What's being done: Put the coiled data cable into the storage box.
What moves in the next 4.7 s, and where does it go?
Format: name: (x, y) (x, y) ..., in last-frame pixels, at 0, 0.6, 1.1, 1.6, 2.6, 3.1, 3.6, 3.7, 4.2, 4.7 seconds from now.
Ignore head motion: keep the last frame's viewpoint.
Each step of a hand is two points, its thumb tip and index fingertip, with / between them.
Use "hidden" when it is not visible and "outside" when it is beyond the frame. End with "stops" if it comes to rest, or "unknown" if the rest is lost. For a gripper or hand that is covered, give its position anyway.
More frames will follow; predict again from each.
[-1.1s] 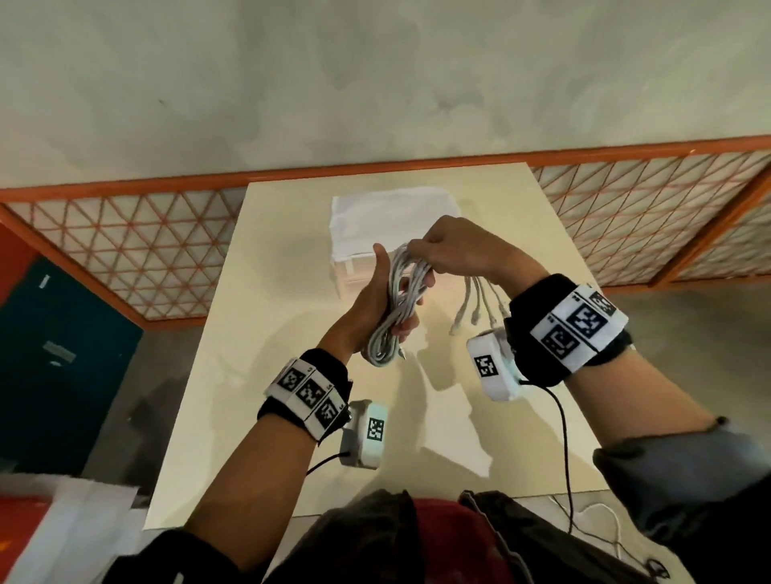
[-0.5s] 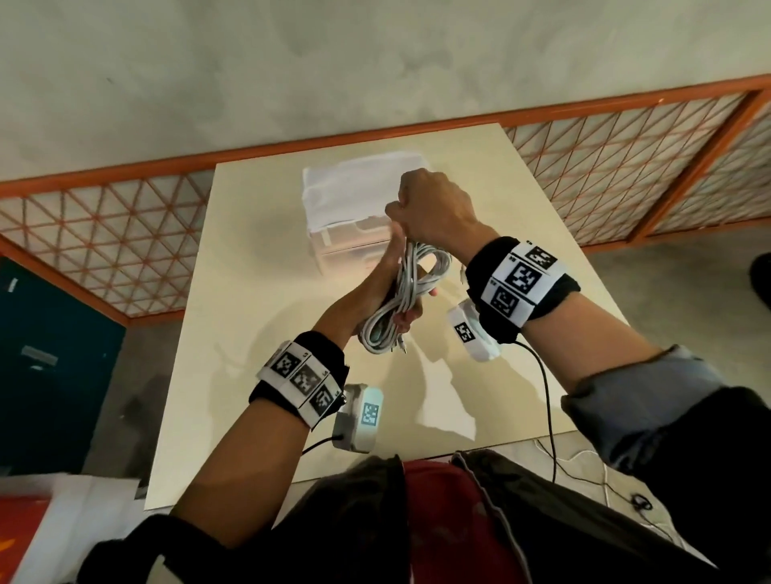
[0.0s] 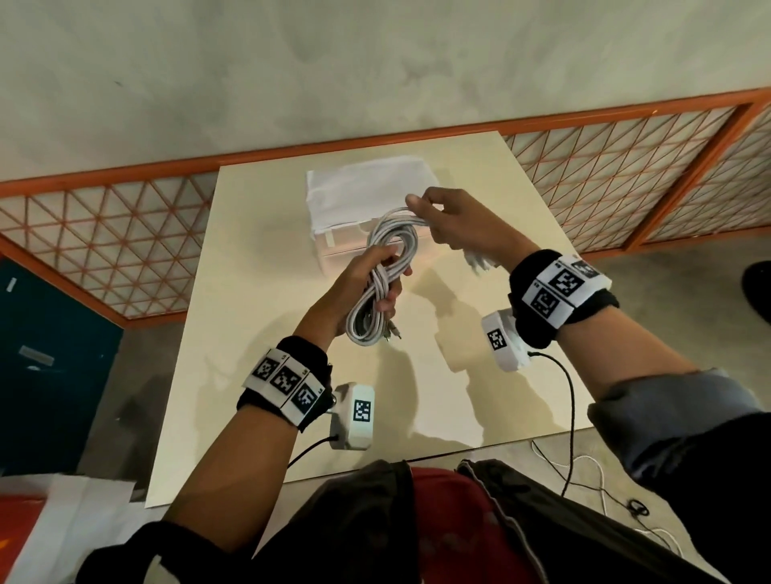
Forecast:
coiled grey-white data cable: (382, 277) (361, 263) (366, 269) (370, 282) (382, 279) (387, 279) (396, 301) (400, 302) (407, 310) (411, 302)
left hand: (396, 245)/(407, 275) (375, 229)/(391, 235) (382, 248)/(393, 244) (388, 256)/(400, 250) (407, 266)/(408, 257) (407, 254)/(410, 253) (395, 233)/(384, 244) (387, 220)/(386, 241) (384, 231)/(381, 264) (391, 249)/(396, 264)
right hand: (406, 194)/(430, 219) (384, 233)/(373, 218) (388, 257)/(378, 225) (402, 257)/(393, 251) (368, 314)/(362, 296) (380, 307)/(387, 306) (390, 333)/(396, 333) (392, 335)/(400, 335) (400, 335)/(406, 321) (399, 314)/(416, 313)

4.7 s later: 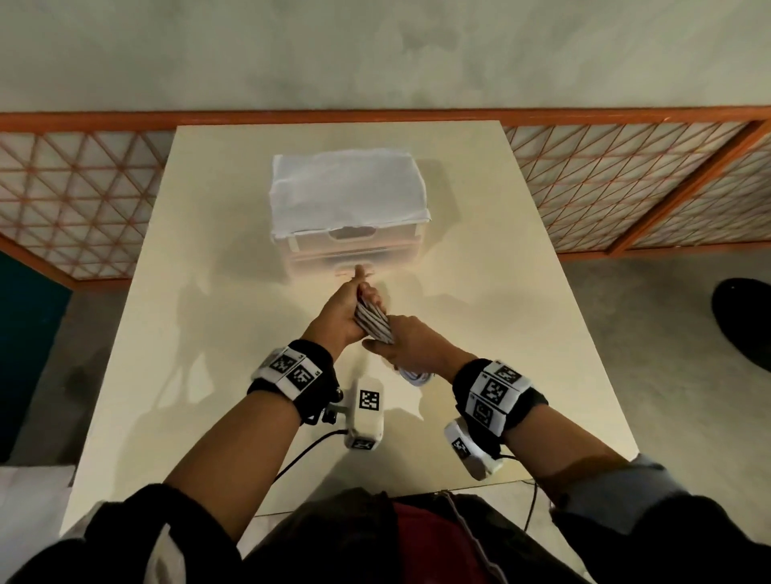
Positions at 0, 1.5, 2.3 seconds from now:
coiled grey-white data cable: (379, 329) (357, 274) (364, 264)
translucent storage box drawer: (354, 261) (347, 287) (344, 284)
left hand: (364, 264)/(366, 286) (352, 300)/(363, 308) (353, 300)/(365, 307)
right hand: (365, 342)/(384, 342) (355, 288)/(348, 268) (342, 271)/(384, 248)

